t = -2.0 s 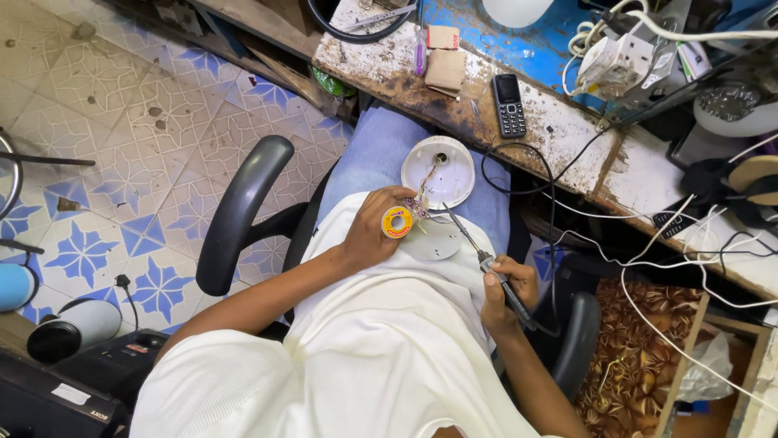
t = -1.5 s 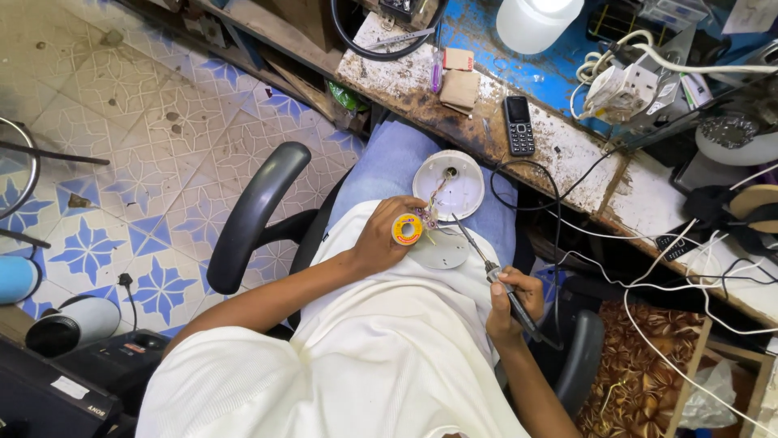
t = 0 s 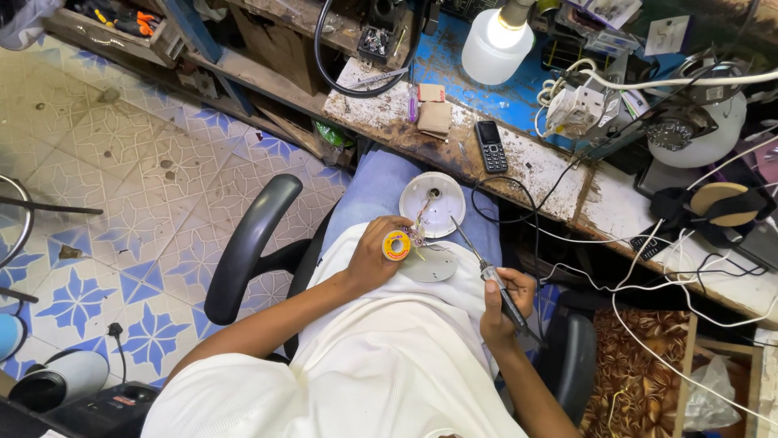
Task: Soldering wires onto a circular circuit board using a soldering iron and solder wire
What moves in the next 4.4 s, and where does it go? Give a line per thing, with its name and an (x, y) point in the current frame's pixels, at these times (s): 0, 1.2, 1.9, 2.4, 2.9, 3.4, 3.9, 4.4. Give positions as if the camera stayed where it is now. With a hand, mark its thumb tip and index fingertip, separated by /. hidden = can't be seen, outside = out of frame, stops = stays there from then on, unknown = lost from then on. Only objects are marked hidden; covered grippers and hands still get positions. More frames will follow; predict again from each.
right hand: (493, 277)/(502, 270) (493, 278)/(502, 269) (493, 274)/(500, 269) (491, 276)/(499, 269) (495, 279)/(503, 270) (494, 290)/(500, 279) (491, 291)/(494, 282) (486, 292)/(494, 287)

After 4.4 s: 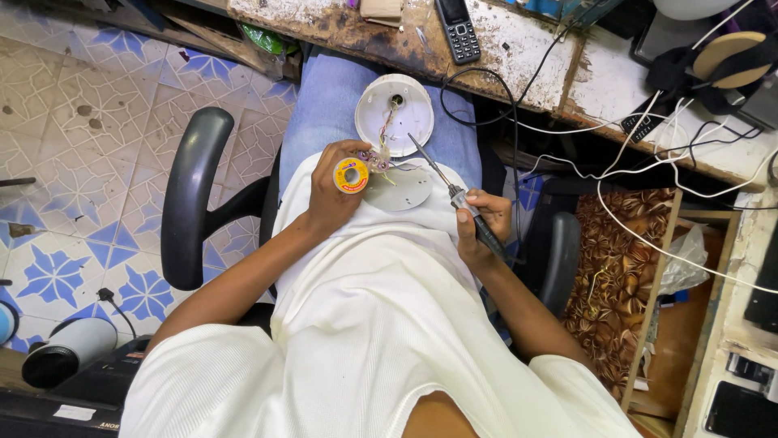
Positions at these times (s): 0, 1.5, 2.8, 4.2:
soldering iron with black handle: (458, 197) (457, 192) (446, 205) (444, 213)
right hand: (464, 209)/(472, 201) (461, 202)/(470, 196) (451, 218)/(458, 208) (451, 225)/(460, 217)

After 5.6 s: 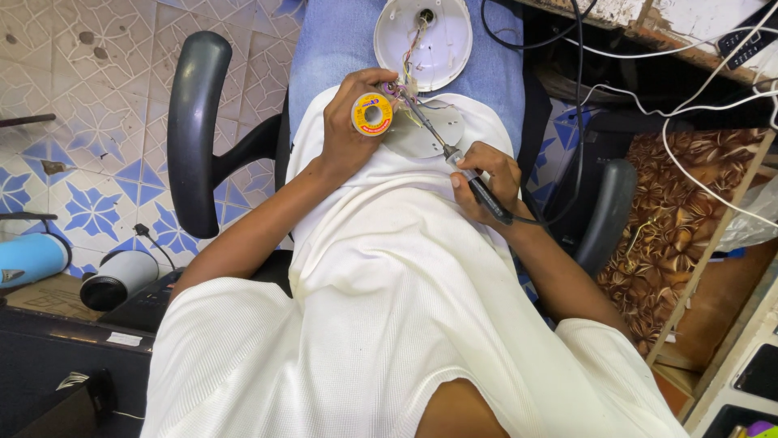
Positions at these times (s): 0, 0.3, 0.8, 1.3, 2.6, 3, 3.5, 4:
soldering iron with black handle: (455, 157) (455, 157) (454, 155) (456, 155) (474, 163) (465, 159) stops
right hand: (454, 175)/(464, 164) (455, 175)/(465, 163) (454, 174)/(465, 163) (457, 173)/(468, 163) (482, 177)/(489, 167) (469, 174)/(477, 167) stops

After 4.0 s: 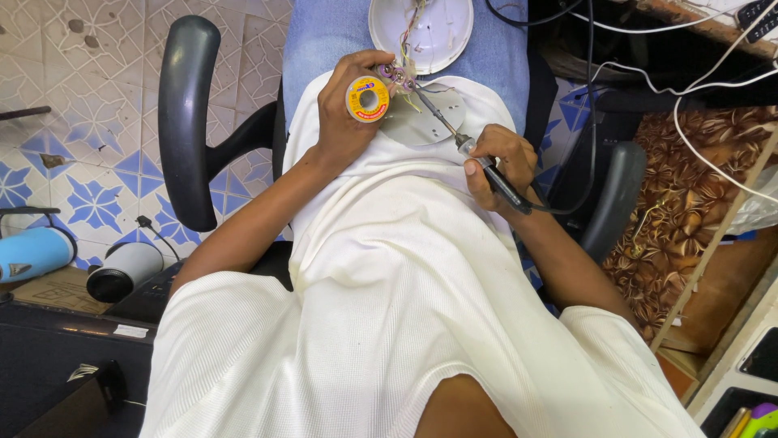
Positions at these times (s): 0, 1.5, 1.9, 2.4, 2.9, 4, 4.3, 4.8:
soldering iron with black handle: (466, 144) (467, 144) (457, 144) (449, 142) (449, 141) (462, 145) (461, 146) (456, 146)
right hand: (470, 161)/(476, 152) (472, 164)/(480, 155) (459, 164)/(469, 154) (448, 162)/(461, 151) (448, 161)/(460, 150) (463, 161)/(473, 152) (463, 165)/(465, 154) (455, 166)/(458, 152)

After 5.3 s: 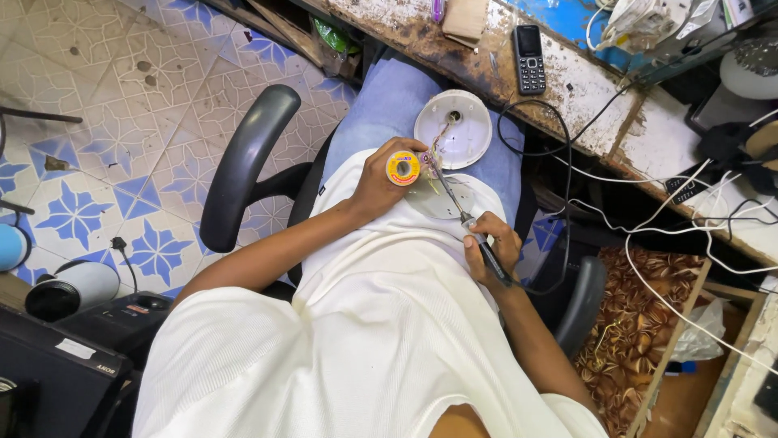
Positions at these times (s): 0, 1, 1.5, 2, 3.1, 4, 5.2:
soldering iron with black handle: (469, 223) (496, 222) (493, 221) (492, 222) (486, 223) (499, 200) (504, 194)
solder wire spool with yellow label: (402, 168) (415, 183) (426, 190) (425, 190) (424, 193) (419, 189) (443, 198)
left hand: (427, 166)/(419, 160) (436, 180)/(429, 172) (446, 185)/(437, 176) (445, 180)/(430, 177) (443, 182)/(426, 181) (445, 186)/(428, 178) (469, 216)/(455, 208)
right hand: (468, 237)/(472, 229) (499, 235)/(500, 229) (494, 232)/(496, 227) (494, 234)/(494, 228) (489, 235)/(488, 230) (490, 215)/(506, 203) (472, 217)/(486, 207)

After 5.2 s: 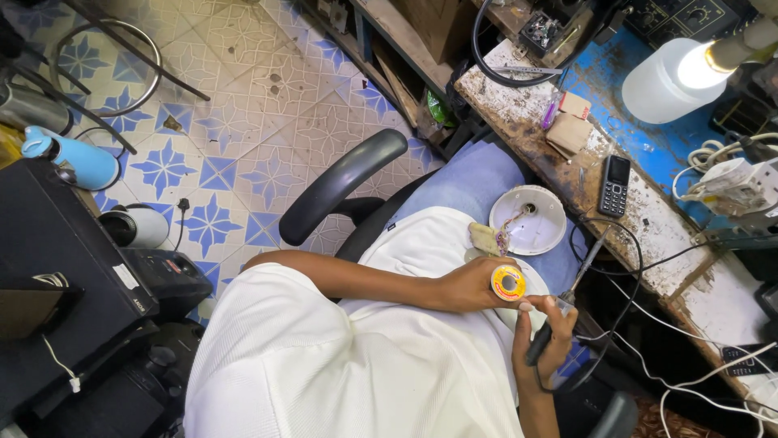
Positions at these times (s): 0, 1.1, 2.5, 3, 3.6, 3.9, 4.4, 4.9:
soldering iron with black handle: (565, 301) (580, 310) (616, 321) (606, 322) (569, 318) (561, 316) (555, 317) (552, 317)
solder wire spool with yellow label: (508, 282) (504, 279) (501, 247) (502, 264) (494, 268) stops
small circuit board with capacitors and wires: (500, 242) (500, 242) (518, 249) (506, 251) (498, 251) stops
left hand: (529, 307)/(515, 295) (529, 302)/(520, 288) (533, 261)/(517, 260) (521, 268)/(513, 259) (496, 265)/(514, 253) (491, 271)/(509, 257) (500, 273)/(507, 263) (498, 275)/(506, 266)
right hand: (526, 310)/(546, 306) (535, 316)/(564, 312) (591, 342)/(619, 320) (598, 343)/(607, 327) (582, 326)/(577, 325) (572, 324)/(568, 321) (562, 323)/(563, 322) (559, 324)/(559, 323)

